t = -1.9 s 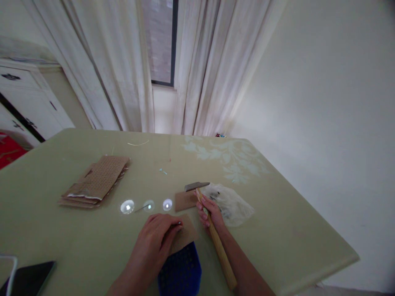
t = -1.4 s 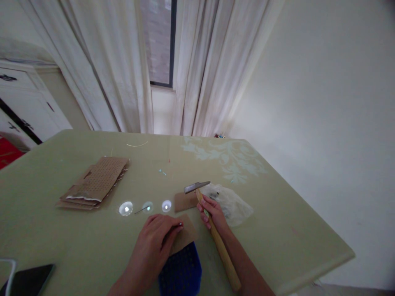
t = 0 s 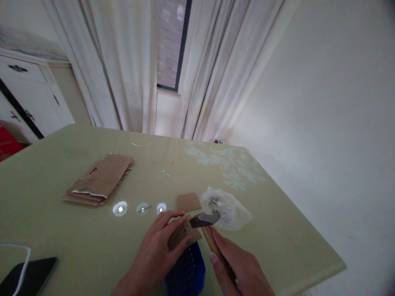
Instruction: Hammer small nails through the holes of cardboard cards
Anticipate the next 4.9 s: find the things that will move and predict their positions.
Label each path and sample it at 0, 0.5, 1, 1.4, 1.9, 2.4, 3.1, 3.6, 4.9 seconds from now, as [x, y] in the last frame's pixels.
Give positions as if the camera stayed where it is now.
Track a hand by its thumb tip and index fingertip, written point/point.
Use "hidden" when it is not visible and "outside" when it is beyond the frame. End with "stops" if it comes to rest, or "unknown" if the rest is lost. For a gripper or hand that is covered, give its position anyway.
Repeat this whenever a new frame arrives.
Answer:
hammer with wooden handle: [215, 247] [203, 249] [216, 223] [211, 227] [210, 227] [211, 228] [219, 227] [222, 240] [217, 246]
small steel nail: [145, 209] [145, 209] [146, 209] [148, 209] [181, 217] [186, 225] [189, 224] [189, 224] [189, 229]
left hand: [185, 233]/[189, 218] [185, 239]/[186, 218] [165, 214]/[166, 206] [146, 209]/[146, 212] [179, 217]/[179, 220] [183, 223]/[184, 226] [186, 226]/[191, 227] [186, 225]/[192, 226] [186, 231]/[192, 226]
right hand: [211, 259]/[202, 225] [200, 260]/[190, 228] [205, 198]/[199, 198] [201, 203]/[195, 203] [200, 203]/[194, 205] [199, 203]/[194, 203] [210, 205]/[204, 206] [217, 243]/[209, 220] [212, 255]/[202, 227]

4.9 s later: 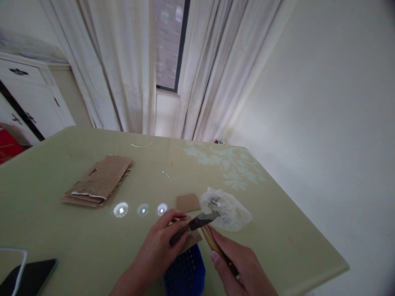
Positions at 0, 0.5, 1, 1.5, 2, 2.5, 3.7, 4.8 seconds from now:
hammer with wooden handle: [216, 247] [211, 249] [203, 251] [196, 257] [207, 216] [201, 220] [197, 215] [197, 215]
small perforated cardboard card: [186, 236] [184, 235] [181, 236] [182, 237] [178, 241] [174, 239] [165, 207] [168, 208]
left hand: [185, 231]/[192, 226] [187, 241]/[191, 220] [190, 240]/[192, 222] [184, 239]/[191, 223] [176, 226]/[175, 223] [170, 217]/[171, 220] [150, 214]/[159, 213] [151, 215]/[163, 212]
right hand: [211, 256]/[201, 227] [205, 256]/[195, 228] [198, 260]/[187, 230] [192, 267]/[179, 239] [201, 212]/[196, 196] [199, 214]/[194, 201] [163, 212]/[164, 207] [162, 213]/[166, 208]

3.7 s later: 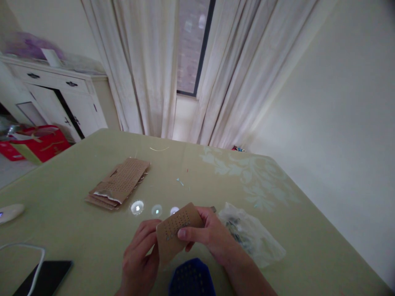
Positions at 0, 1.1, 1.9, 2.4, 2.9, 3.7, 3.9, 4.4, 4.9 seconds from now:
small perforated cardboard card: [178, 231] [181, 232] [185, 222] [190, 212] [191, 219] [175, 243] [173, 245] [186, 217] [186, 217]
small steel nail: hidden hidden [172, 228] [167, 240] [142, 219] [142, 224] stops
small steel nail: hidden hidden hidden hidden hidden hidden hidden [174, 222] [171, 242]
left hand: [162, 232]/[171, 232] [162, 233]/[175, 230] [165, 235]/[171, 226] [162, 236]/[169, 237] [144, 216]/[145, 214] [174, 246]/[168, 257] [167, 253]/[163, 263] [161, 228]/[163, 215] [159, 241]/[166, 244]
right hand: [176, 235]/[176, 225] [174, 235]/[179, 227] [182, 226]/[186, 223] [187, 212]/[189, 211] [194, 218]/[191, 212] [176, 239]/[177, 230] [173, 240]/[175, 231] [188, 219]/[189, 221] [188, 218]/[190, 223]

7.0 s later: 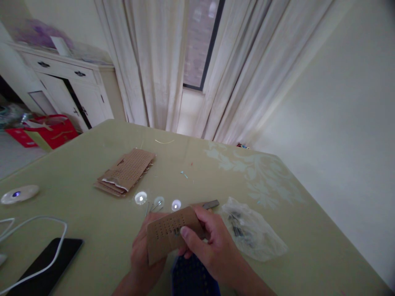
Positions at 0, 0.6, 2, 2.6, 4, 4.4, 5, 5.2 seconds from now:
small perforated cardboard card: [174, 234] [179, 223] [194, 204] [197, 215] [159, 245] [185, 203] [195, 210] [210, 210]
small steel nail: hidden hidden hidden hidden hidden hidden [178, 243] [171, 214]
right hand: [180, 226]/[181, 227] [182, 228]/[185, 235] [203, 204]/[196, 205] [214, 216]/[202, 215] [171, 232]/[163, 229] [192, 210]/[189, 192] [201, 212]/[194, 196] [221, 213]/[218, 203]

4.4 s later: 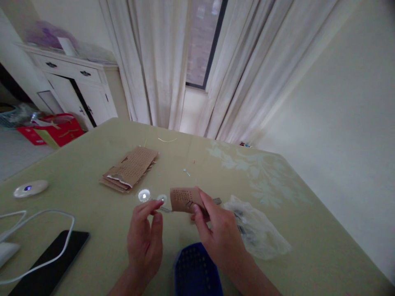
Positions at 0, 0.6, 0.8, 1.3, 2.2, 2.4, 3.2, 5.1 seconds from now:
small perforated cardboard card: [188, 200] [197, 207] [213, 207] [229, 246] [225, 249] [224, 250] [225, 252] [204, 238]
small steel nail: hidden [180, 239] [174, 210] [168, 214] hidden hidden hidden hidden
left hand: [158, 212]/[161, 202] [166, 244]/[179, 246] [172, 207]/[173, 209] [170, 208]/[167, 213] [160, 214]/[162, 216] [161, 216]/[164, 216] [159, 224]/[172, 226] [185, 219]/[194, 228]
right hand: [194, 207]/[191, 189] [204, 209]/[197, 193] [223, 210]/[220, 200] [241, 258]/[240, 248] [240, 264]/[235, 254] [240, 263]/[236, 253] [239, 264]/[238, 253] [237, 234]/[225, 232]

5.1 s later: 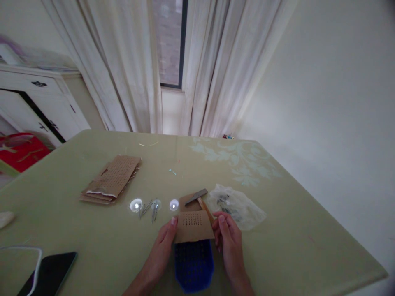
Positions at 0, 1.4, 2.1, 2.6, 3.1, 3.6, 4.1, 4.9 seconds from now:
hammer with wooden handle: [214, 225] [223, 228] [222, 231] [219, 232] [217, 232] [217, 233] [217, 233] [226, 232]
small steel nail: hidden [175, 218] [172, 227] [175, 223] [175, 222] [176, 222] [176, 224] [180, 226]
left hand: [173, 214]/[185, 221] [174, 219]/[176, 221] [173, 226]/[177, 228] [176, 223]/[180, 226] [175, 222]/[179, 225] [176, 222]/[180, 225] [177, 223]/[181, 227] [179, 226]/[185, 228]
right hand: [220, 214]/[212, 217] [209, 205]/[210, 205] [202, 219]/[210, 209] [200, 216]/[209, 206] [199, 214]/[208, 207] [199, 213]/[208, 207] [199, 214]/[208, 208] [212, 203]/[210, 204]

